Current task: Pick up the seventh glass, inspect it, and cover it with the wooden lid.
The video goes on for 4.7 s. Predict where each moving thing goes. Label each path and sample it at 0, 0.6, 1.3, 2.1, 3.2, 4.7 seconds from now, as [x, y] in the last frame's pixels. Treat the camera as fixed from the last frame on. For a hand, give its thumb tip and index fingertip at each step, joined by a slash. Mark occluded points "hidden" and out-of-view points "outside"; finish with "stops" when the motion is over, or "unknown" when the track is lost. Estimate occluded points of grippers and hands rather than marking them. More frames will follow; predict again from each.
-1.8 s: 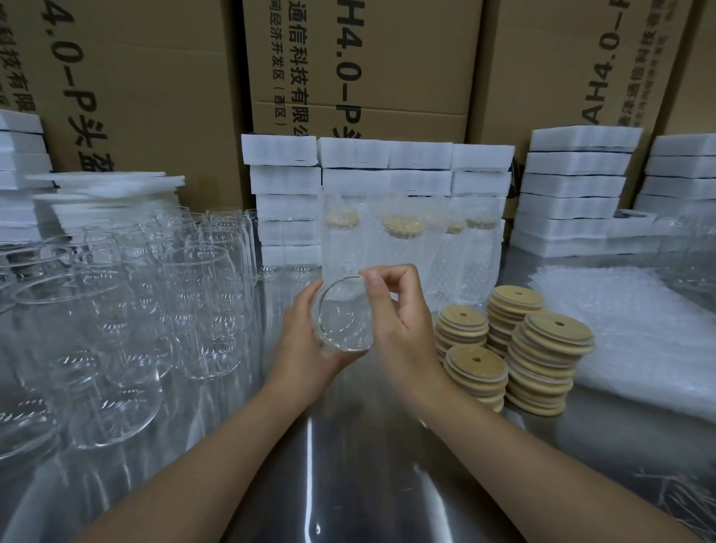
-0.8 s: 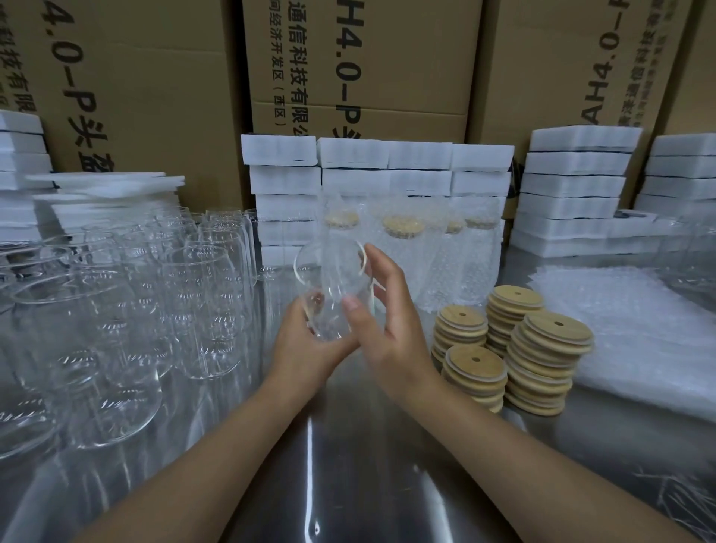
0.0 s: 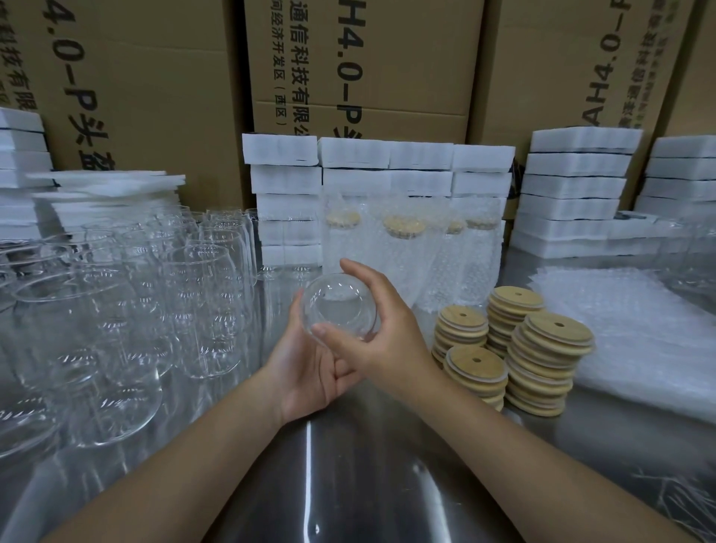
clear drinking glass: [339, 311] [354, 317] [358, 303] [367, 298] [401, 287] [347, 302]
left hand: [311, 281]/[379, 317] [318, 285]/[386, 338] [320, 293]/[371, 309] [361, 304]/[356, 308] [407, 360]/[372, 285] [382, 335]/[336, 281]
right hand: [311, 327]/[336, 259] [343, 288]/[348, 268] [357, 285]/[360, 253] [382, 264]/[398, 248] [414, 258]/[443, 252] [424, 320]/[438, 301]

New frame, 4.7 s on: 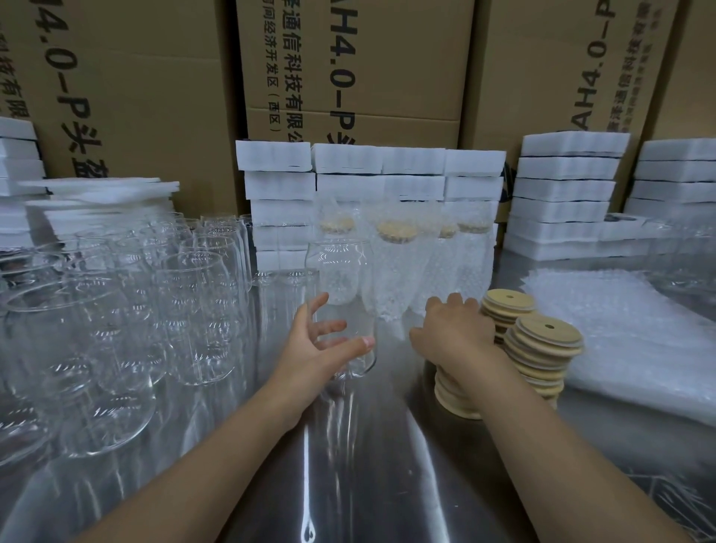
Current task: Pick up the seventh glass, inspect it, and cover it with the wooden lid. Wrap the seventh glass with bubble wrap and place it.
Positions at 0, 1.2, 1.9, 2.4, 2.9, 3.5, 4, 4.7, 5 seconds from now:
clear drinking glass: [340, 307] [369, 309] [366, 316] [343, 302] [337, 298] [317, 279] [318, 277] [321, 283] [325, 288]
round wooden lid: hidden [413, 262] [399, 277] [354, 241] [340, 231] [312, 213] [313, 211] [299, 206] [310, 214]
bubble wrap bag: hidden hidden hidden hidden [604, 300] [428, 277] [374, 364] [381, 367] [377, 345]
left hand: [375, 339]/[330, 287] [382, 371]/[347, 294] [377, 372]/[345, 287] [365, 344]/[319, 281] [365, 331]/[313, 277] [358, 315]/[294, 261] [359, 316]/[293, 255] [361, 316]/[310, 262] [367, 320]/[308, 266]
right hand: [418, 323]/[431, 305] [390, 252]/[407, 240] [382, 264]/[382, 239] [448, 224]/[447, 197] [583, 318]/[612, 309] [411, 275]/[414, 296] [354, 343]/[346, 332] [353, 337]/[359, 353] [359, 309]/[354, 314]

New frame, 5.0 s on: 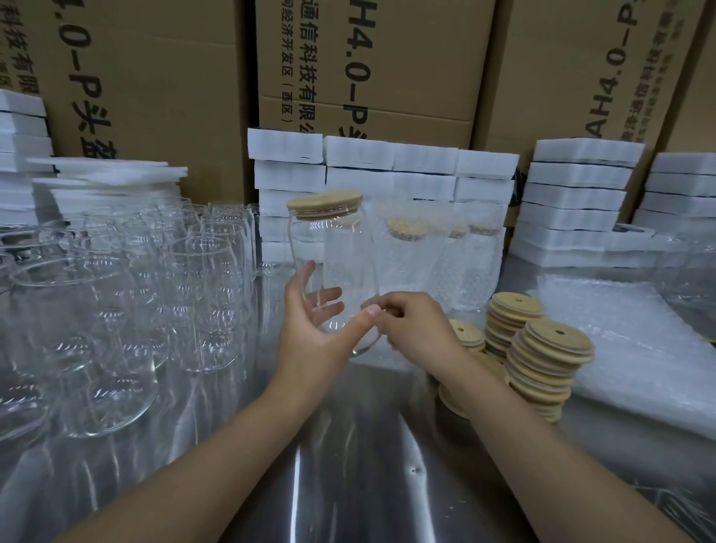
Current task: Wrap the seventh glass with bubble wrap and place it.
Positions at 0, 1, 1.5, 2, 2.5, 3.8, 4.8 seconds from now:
clear drinking glass: [336, 280] [370, 288] [399, 272] [409, 280] [409, 278] [330, 318] [371, 308]
round wooden lid: [326, 204] [398, 234] [448, 220] [445, 219] [434, 216] [316, 251] [376, 244]
bubble wrap bag: [383, 341] [378, 344] [382, 333] [382, 337] [375, 338] [338, 347] [374, 311]
left hand: [377, 315]/[318, 257] [395, 342]/[340, 257] [376, 312]/[345, 287] [346, 314]/[342, 282] [319, 296]/[328, 276] [327, 282]/[266, 242] [396, 358]/[343, 276]
right hand: [366, 304]/[360, 309] [341, 296]/[390, 254] [382, 267]/[432, 242] [383, 269]/[436, 240] [377, 273]/[437, 231] [328, 350]/[339, 278] [355, 289]/[389, 242]

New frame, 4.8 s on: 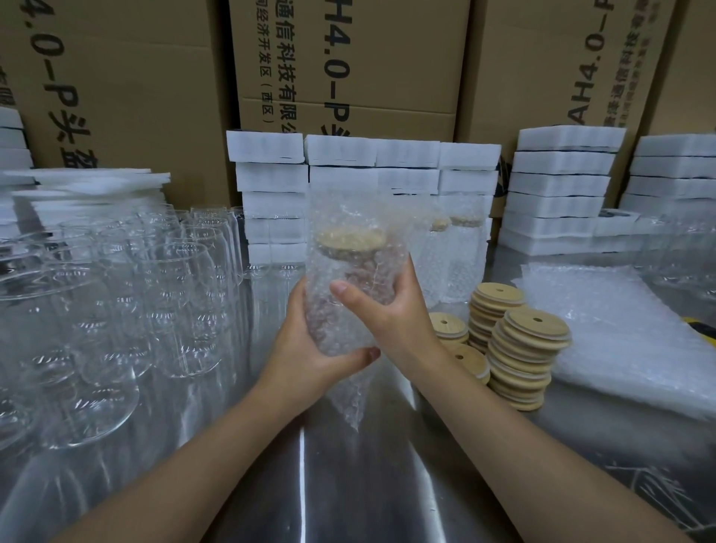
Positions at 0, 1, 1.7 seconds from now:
clear drinking glass: [349, 305] [347, 308] [295, 254]
round wooden lid: [351, 241] [368, 258] [295, 217]
bubble wrap bag: [352, 308] [350, 297] [293, 251]
left hand: [377, 353]/[322, 275] [375, 348]/[327, 255] [361, 369]/[336, 324]
right hand: [329, 287]/[365, 239] [318, 291]/[381, 194] [275, 245]/[304, 216]

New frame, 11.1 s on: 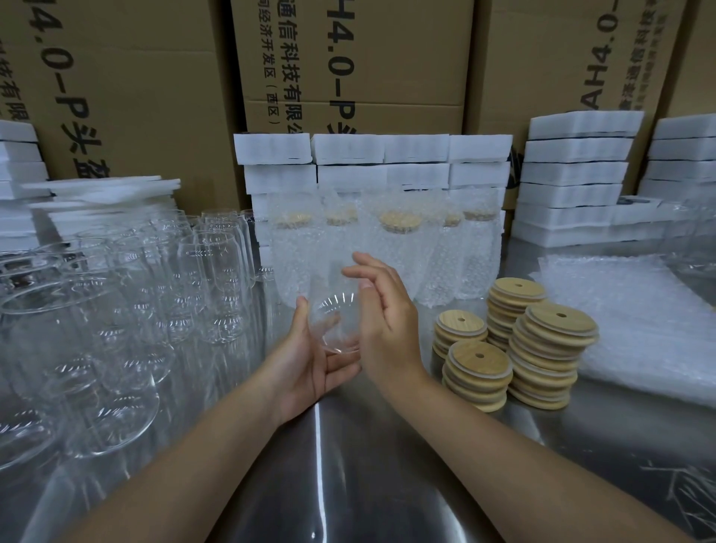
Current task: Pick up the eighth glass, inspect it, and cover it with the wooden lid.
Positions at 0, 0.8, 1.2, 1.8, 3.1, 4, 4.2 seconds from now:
clear drinking glass: [345, 308] [353, 291] [364, 291] [381, 285] [332, 303] [348, 307] [353, 307]
round wooden lid: [461, 321] [461, 321] [461, 321] [461, 321] hidden [404, 230] [375, 239]
left hand: [316, 305]/[344, 320] [350, 310]/[335, 295] [330, 297]/[362, 306] [372, 341]/[348, 299] [365, 328]/[332, 290] [373, 348]/[325, 289] [376, 353]/[329, 290]
right hand: [363, 282]/[338, 271] [365, 261]/[381, 242] [367, 261]/[389, 252] [375, 260]/[418, 247] [426, 321]/[435, 305] [394, 220]/[427, 218] [374, 235]/[399, 237]

